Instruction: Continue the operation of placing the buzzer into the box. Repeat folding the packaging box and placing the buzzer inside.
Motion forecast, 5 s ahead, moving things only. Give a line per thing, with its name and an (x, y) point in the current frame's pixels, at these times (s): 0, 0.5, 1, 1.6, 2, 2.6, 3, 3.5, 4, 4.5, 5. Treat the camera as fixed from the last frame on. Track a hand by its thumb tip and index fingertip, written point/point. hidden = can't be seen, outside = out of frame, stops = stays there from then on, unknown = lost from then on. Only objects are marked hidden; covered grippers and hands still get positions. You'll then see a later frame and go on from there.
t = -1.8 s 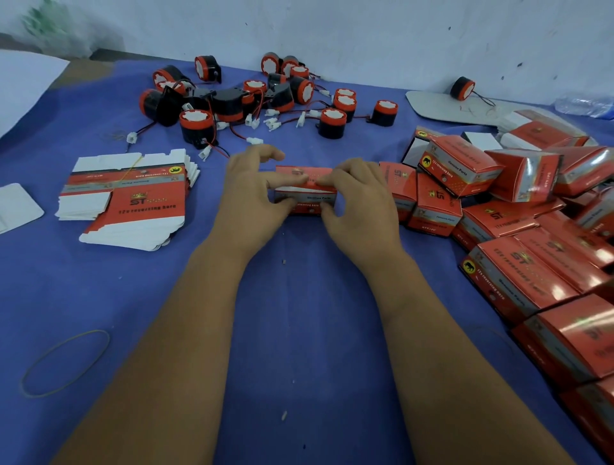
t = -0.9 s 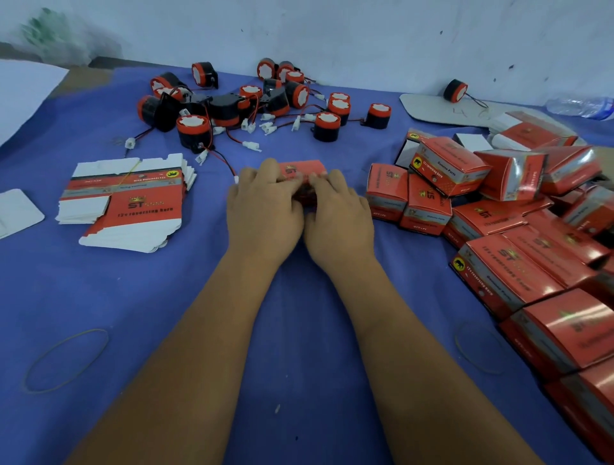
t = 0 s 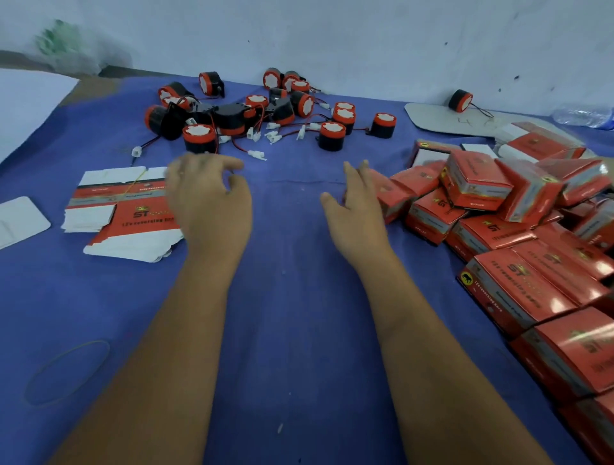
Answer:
banded stack of flat red cartons: (132, 211) (211, 200) (278, 226) (286, 218) (291, 217) (296, 213) (299, 228) (289, 223) (306, 230) (285, 231) (195, 202)
red cardboard buzzer box: hidden hidden hidden hidden (297, 203) (310, 194) (323, 181) (330, 187) (348, 185) (323, 191) (328, 193)
left hand: (228, 174)/(238, 163) (254, 180)/(261, 169) (246, 195)/(237, 177) (282, 198)/(265, 183) (268, 191)/(263, 188) (270, 179)/(262, 165) (269, 205)/(298, 169) (271, 186)/(270, 190) (299, 204)/(296, 208) (269, 175)/(273, 183) (154, 168)/(156, 183)
right hand: (325, 195)/(343, 165) (315, 202)/(311, 190) (312, 202)/(343, 178) (309, 202)/(305, 203) (355, 190)/(351, 178) (327, 195)/(331, 183) (334, 193)/(332, 185) (346, 192)/(347, 182) (362, 195)/(367, 190) (340, 200)/(337, 198) (353, 196)/(350, 192)

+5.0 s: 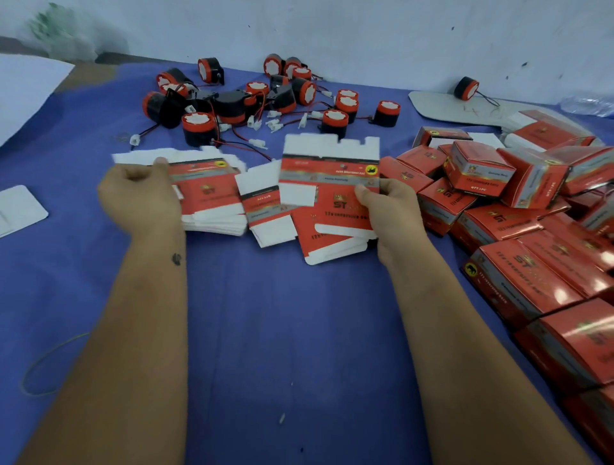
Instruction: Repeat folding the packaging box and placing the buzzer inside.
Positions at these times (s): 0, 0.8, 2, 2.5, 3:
banded stack of flat red cartons: (197, 190) (143, 191) stops
red cardboard buzzer box: (332, 182) (296, 162) (326, 153) (319, 189) (319, 184)
left hand: (154, 155)/(157, 171) (261, 129)/(247, 133) (320, 141)/(326, 116) (268, 130)/(315, 120) (299, 174)/(309, 122)
right hand: (358, 185)/(354, 181) (341, 178)/(324, 164) (335, 154)/(334, 123) (320, 164)/(324, 158) (363, 148)/(327, 140)

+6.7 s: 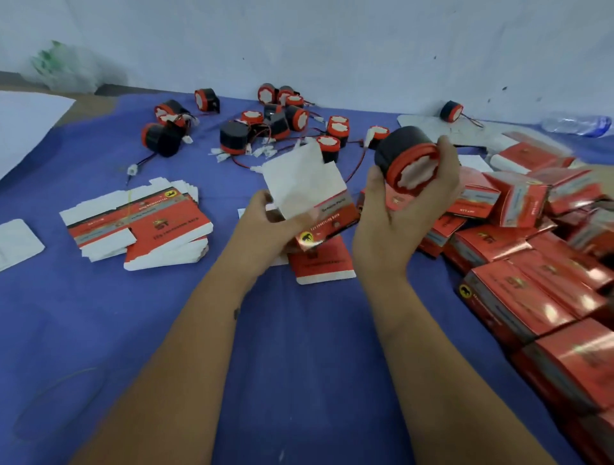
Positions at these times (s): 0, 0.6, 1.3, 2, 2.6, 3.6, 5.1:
red cardboard buzzer box: (315, 201) (299, 215) (306, 217) (302, 219) (304, 219) (300, 223) (300, 222)
black and red wired buzzer: (409, 161) (295, 202) (292, 214) (296, 217) (293, 217) (289, 219) hidden
left hand: (324, 209)/(297, 194) (299, 234)/(292, 190) (302, 200)/(294, 184) (296, 207)/(291, 186) (294, 208)/(287, 177) (275, 189)/(292, 204) (295, 225)/(295, 194)
right hand: (379, 170)/(431, 150) (285, 219)/(294, 171) (356, 186)/(357, 194) (309, 190)/(297, 192) (315, 206)/(313, 192) (321, 208)/(328, 177) (314, 215)/(314, 205)

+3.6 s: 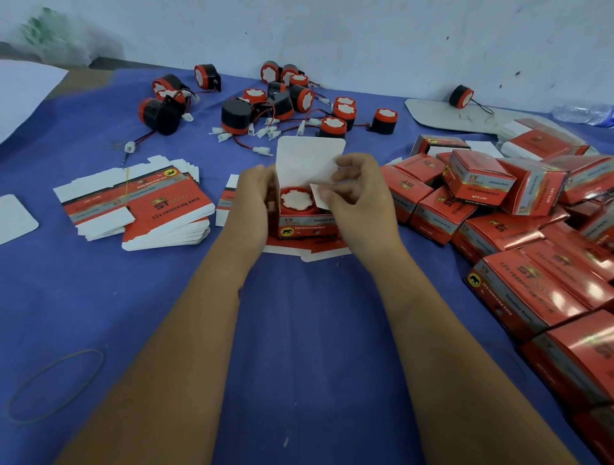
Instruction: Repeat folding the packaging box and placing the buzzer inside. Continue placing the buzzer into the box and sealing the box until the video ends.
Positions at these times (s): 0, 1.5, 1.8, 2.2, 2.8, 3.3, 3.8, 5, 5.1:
red cardboard buzzer box: (307, 206) (305, 204) (305, 202) (309, 202) (425, 145) (428, 152) stops
red cardboard buzzer box: (293, 244) (293, 244) (293, 244) (293, 244) (292, 210) (297, 235) (296, 219) (274, 143) (292, 142)
left hand: (281, 170)/(298, 186) (301, 208)/(302, 176) (293, 207)/(299, 180) (290, 207)/(302, 187) (293, 211)/(279, 173) (302, 217)/(270, 176) (242, 165)/(234, 140) (197, 108)/(231, 76) (202, 116)/(250, 81)
right hand: (328, 191)/(336, 158) (321, 198)/(321, 188) (322, 204)/(324, 197) (308, 218)/(321, 211) (419, 168)/(446, 136) (321, 198)/(329, 182) (335, 185)/(343, 172) (306, 147)/(292, 149) (322, 143)/(306, 150)

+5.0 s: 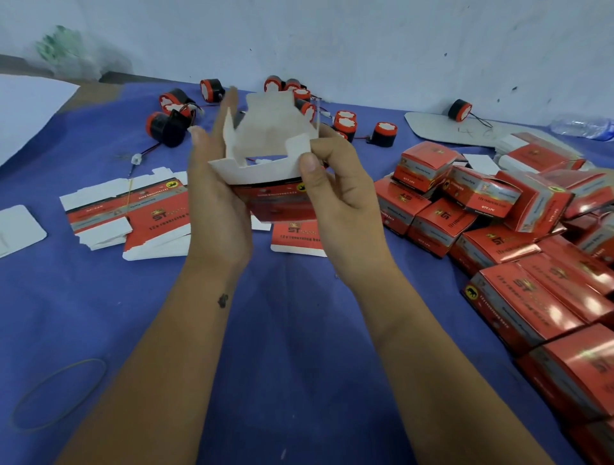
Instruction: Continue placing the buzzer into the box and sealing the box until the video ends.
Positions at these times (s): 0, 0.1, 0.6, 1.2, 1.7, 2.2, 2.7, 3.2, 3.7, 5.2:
red cardboard buzzer box: (273, 168) (287, 168) (319, 190) (322, 202) (316, 219) (313, 215) (282, 166) (249, 161) (274, 174) (314, 222)
black and red wired buzzer: (311, 169) (311, 169) (311, 169) (311, 169) (311, 169) (311, 169) (311, 166) (311, 164) (309, 167) (299, 219)
left hand: (203, 126)/(236, 95) (208, 134)/(253, 100) (312, 168)/(305, 150) (303, 199)/(316, 144) (295, 198)/(320, 197) (277, 176)/(291, 152) (281, 177)/(266, 176) (271, 179)/(228, 169) (298, 203)/(268, 176) (303, 203)/(300, 191)
right hand: (307, 162)/(293, 164) (322, 158)/(306, 165) (320, 181)/(335, 163) (322, 198)/(322, 171) (332, 198)/(321, 191) (331, 176)/(316, 192) (331, 184)/(338, 158) (295, 167)/(326, 163) (288, 173)/(325, 144) (349, 163)/(348, 154)

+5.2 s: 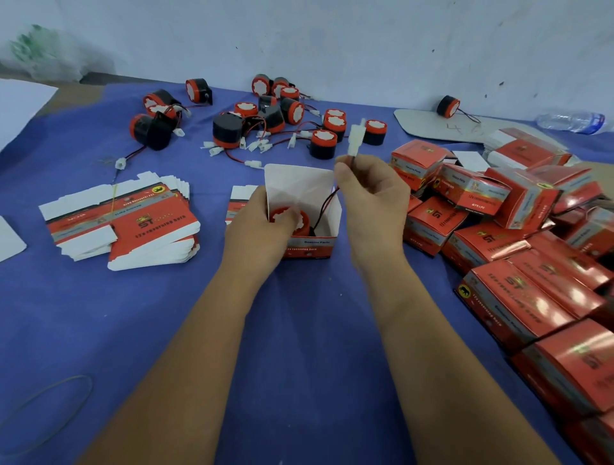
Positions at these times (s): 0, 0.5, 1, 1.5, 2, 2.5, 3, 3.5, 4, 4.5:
red cardboard buzzer box: (305, 225) (300, 222) (299, 221) (294, 222) (294, 225) (293, 225) (294, 226) (296, 227) (298, 223) (302, 221)
left hand: (293, 205)/(291, 194) (295, 198)/(294, 198) (286, 201)/(284, 197) (265, 192)/(297, 216) (251, 212)/(276, 208) (287, 223)/(285, 201) (291, 229)/(289, 199) (281, 214)/(291, 195) (283, 213)/(290, 197) (285, 223)/(285, 204)
right hand: (338, 165)/(337, 155) (300, 173)/(287, 197) (316, 206)/(319, 192) (312, 205)/(301, 192) (334, 231)/(312, 204) (306, 225)/(303, 201) (301, 225)/(303, 199) (307, 213)/(306, 195) (317, 214)/(316, 204) (315, 227)/(323, 215)

